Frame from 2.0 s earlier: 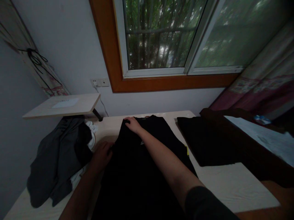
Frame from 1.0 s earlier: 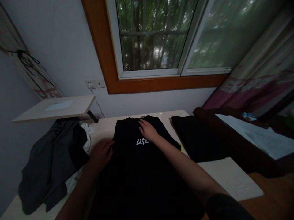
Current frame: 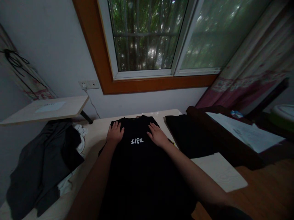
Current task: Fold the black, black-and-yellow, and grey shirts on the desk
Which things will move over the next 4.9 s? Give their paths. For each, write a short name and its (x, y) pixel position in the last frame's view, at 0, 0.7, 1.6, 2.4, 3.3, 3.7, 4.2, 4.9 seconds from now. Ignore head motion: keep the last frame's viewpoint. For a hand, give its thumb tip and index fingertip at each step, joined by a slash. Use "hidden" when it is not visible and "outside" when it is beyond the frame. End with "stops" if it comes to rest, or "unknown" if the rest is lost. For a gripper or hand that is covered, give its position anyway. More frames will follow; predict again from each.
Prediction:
black sleeveless shirt with white LIFE print: (140, 168) (139, 168) (140, 167) (140, 167) (139, 167) (140, 168) (139, 164) (135, 162)
left hand: (123, 129)/(122, 123) (123, 147)/(124, 137) (125, 128)/(122, 122) (126, 127)/(124, 121) (114, 140)/(114, 134) (108, 142)/(109, 137) (102, 140)/(104, 137) (94, 146)/(97, 142)
right hand: (148, 133)/(149, 125) (148, 139)/(149, 130) (144, 126)/(147, 120) (143, 125)/(145, 120) (160, 136)/(160, 131) (163, 134)/(160, 129) (157, 127)/(153, 122) (147, 122)/(145, 118)

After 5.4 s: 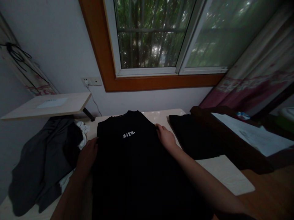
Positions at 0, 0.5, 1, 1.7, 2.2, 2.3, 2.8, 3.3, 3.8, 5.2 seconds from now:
black sleeveless shirt with white LIFE print: (138, 162) (142, 160) (143, 159) (145, 159) (145, 159) (145, 159) (145, 160) (150, 163) (150, 163) (146, 156)
left hand: (97, 144)/(99, 138) (99, 145)/(101, 137) (100, 146)/(102, 140) (100, 161)/(105, 155) (99, 145)/(102, 141) (97, 144)/(101, 140) (95, 150)/(97, 149) (95, 181)/(93, 189) (109, 128)/(110, 125) (104, 124)/(102, 123)
right hand: (158, 130)/(157, 124) (155, 124)/(154, 119) (158, 125)/(157, 119) (157, 123)/(153, 118) (162, 129)/(162, 122) (165, 133)/(166, 126) (173, 131)/(175, 130) (172, 123)/(173, 121) (181, 128)/(184, 131) (177, 116)/(179, 113)

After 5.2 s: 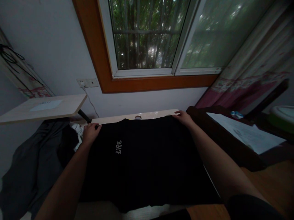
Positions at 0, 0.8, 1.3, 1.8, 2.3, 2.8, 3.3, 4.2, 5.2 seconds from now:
left hand: (100, 126)/(98, 125) (96, 124)/(96, 124) (127, 138)/(126, 131) (118, 141)/(119, 133) (116, 142)/(116, 133) (116, 142)/(116, 133) (116, 142)/(115, 134) (116, 142)/(115, 134) (113, 145)/(114, 140)

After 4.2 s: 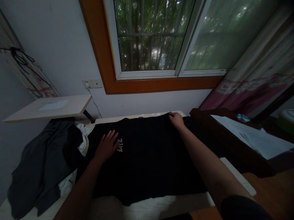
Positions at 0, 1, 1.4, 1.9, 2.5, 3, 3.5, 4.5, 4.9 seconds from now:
left hand: (119, 142)/(118, 134) (116, 145)/(117, 140) (103, 165)/(105, 159) (104, 160)/(105, 149) (105, 145)/(105, 138) (108, 135)/(109, 129) (108, 149)/(110, 145) (102, 164)/(105, 154) (102, 165)/(105, 154)
right hand: (170, 116)/(169, 114) (152, 124)/(150, 119) (155, 123)/(154, 119) (159, 126)/(159, 123) (162, 138)/(162, 136) (165, 145)/(165, 141) (145, 132)/(142, 131) (139, 127)/(137, 122) (145, 127)/(146, 124)

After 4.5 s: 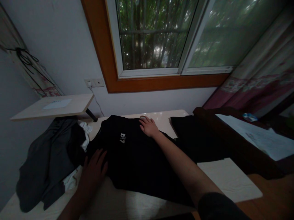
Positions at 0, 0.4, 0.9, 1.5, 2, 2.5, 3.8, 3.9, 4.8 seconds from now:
left hand: (105, 162)/(107, 152) (105, 163)/(107, 152) (104, 165)/(104, 161) (104, 164)/(104, 164) (104, 164)/(103, 165) (104, 164)/(104, 163) (106, 137)/(111, 130) (105, 135)/(112, 128) (105, 135)/(102, 127)
right hand: (141, 126)/(139, 121) (147, 126)/(147, 123) (150, 127)/(152, 126) (152, 127)/(153, 127) (152, 127)/(153, 127) (153, 125)/(154, 125) (165, 135)/(165, 135) (167, 138)/(166, 138) (150, 126)/(148, 124)

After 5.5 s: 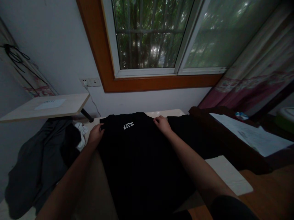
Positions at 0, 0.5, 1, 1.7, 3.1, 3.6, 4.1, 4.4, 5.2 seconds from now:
black sleeveless shirt with white LIFE print: (142, 156) (143, 155) (140, 155) (135, 153) (135, 158) stops
left hand: (103, 129)/(104, 124) (109, 125)/(107, 120) (105, 127)/(102, 122) (107, 131)/(107, 126) (97, 165)/(99, 152) (127, 145)/(126, 137) (121, 141)/(121, 133) (116, 152)/(117, 142) (119, 163)/(123, 151)
right hand: (155, 120)/(153, 121) (159, 120)/(157, 119) (161, 120)/(158, 120) (150, 124)/(148, 119) (166, 146)/(165, 138) (137, 140)/(137, 133) (144, 137)/(144, 130) (151, 142)/(150, 135) (151, 146)/(148, 139)

